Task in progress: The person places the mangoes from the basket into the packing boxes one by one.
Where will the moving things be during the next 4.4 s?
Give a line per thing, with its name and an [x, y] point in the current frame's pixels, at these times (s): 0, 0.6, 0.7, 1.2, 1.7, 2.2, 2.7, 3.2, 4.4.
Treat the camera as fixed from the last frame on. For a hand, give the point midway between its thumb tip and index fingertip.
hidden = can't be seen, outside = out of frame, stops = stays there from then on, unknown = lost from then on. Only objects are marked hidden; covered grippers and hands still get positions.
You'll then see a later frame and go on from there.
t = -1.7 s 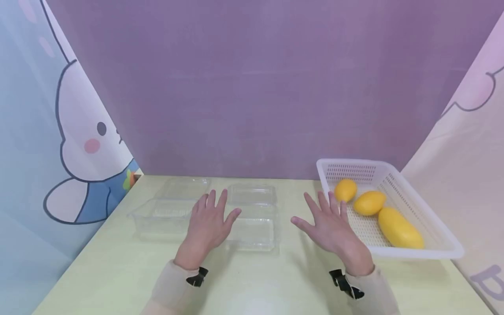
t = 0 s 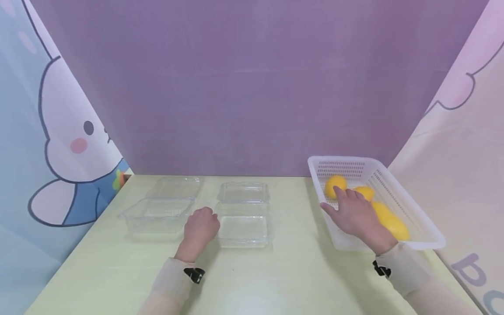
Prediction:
clear plastic clamshell box: [243, 215] [245, 215] [244, 215] [249, 217] [251, 218] [251, 218] [253, 219] stops
left hand: [212, 220] [215, 218] [215, 219] [219, 220] [220, 222] [222, 223] stops
right hand: [327, 196] [339, 197] [341, 197] [350, 196] [361, 202] [366, 206] [369, 212] [368, 217] [374, 216]

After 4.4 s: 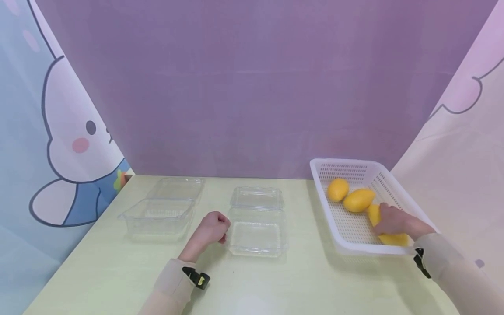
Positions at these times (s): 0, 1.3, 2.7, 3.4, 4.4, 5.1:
large yellow mango: [387, 226] [378, 216] [365, 200] [353, 200] [327, 201] [304, 203]
right hand: [376, 220] [368, 200] [359, 186] [346, 185] [324, 186] [303, 190]

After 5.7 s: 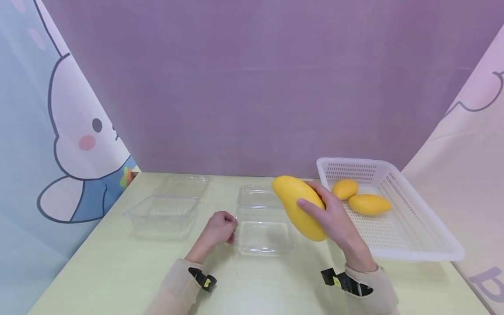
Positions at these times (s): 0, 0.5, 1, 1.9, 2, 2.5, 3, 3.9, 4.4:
large yellow mango: [301, 207] [290, 211] [279, 214] [267, 220] [266, 221] [265, 228] [265, 232] stops
right hand: [298, 192] [286, 196] [274, 201] [258, 217] [256, 218] [253, 225] [252, 231] [258, 236] [270, 228]

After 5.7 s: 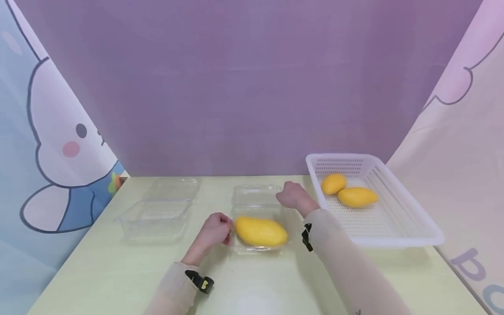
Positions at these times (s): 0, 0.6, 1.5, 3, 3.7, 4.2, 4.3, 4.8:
right hand: [281, 195] [286, 201] [285, 196] [284, 171] [288, 191] [288, 210] [289, 213] [287, 223]

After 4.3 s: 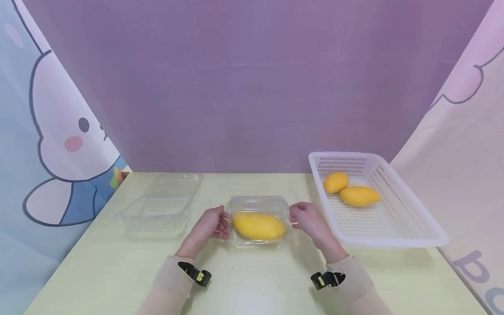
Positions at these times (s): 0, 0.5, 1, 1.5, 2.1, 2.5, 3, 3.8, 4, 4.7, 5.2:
large yellow mango: [259, 226] [259, 226] [259, 226] [259, 226] [259, 226] [259, 226] [259, 226] [259, 226] [259, 226] [268, 215] [270, 209]
clear plastic clamshell box: [258, 222] [259, 223] [259, 223] [259, 222] [259, 221] [260, 221] [260, 220] [264, 218] [266, 216] [268, 214] [270, 210]
left hand: [226, 215] [229, 218] [229, 217] [228, 217] [229, 216] [229, 220] [229, 236] [235, 237] [236, 235] [240, 232] [231, 222]
right hand: [290, 211] [288, 222] [287, 225] [288, 233] [287, 240] [288, 239] [288, 238] [292, 236] [295, 227] [259, 217] [262, 212]

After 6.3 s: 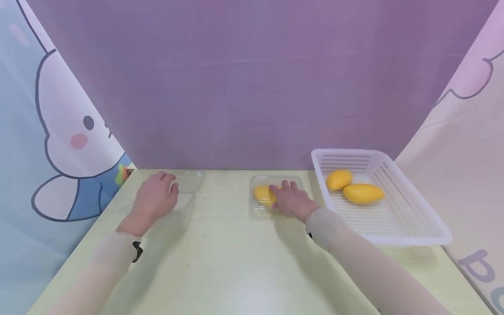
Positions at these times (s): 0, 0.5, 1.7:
left hand: [172, 182] [145, 181] [133, 203]

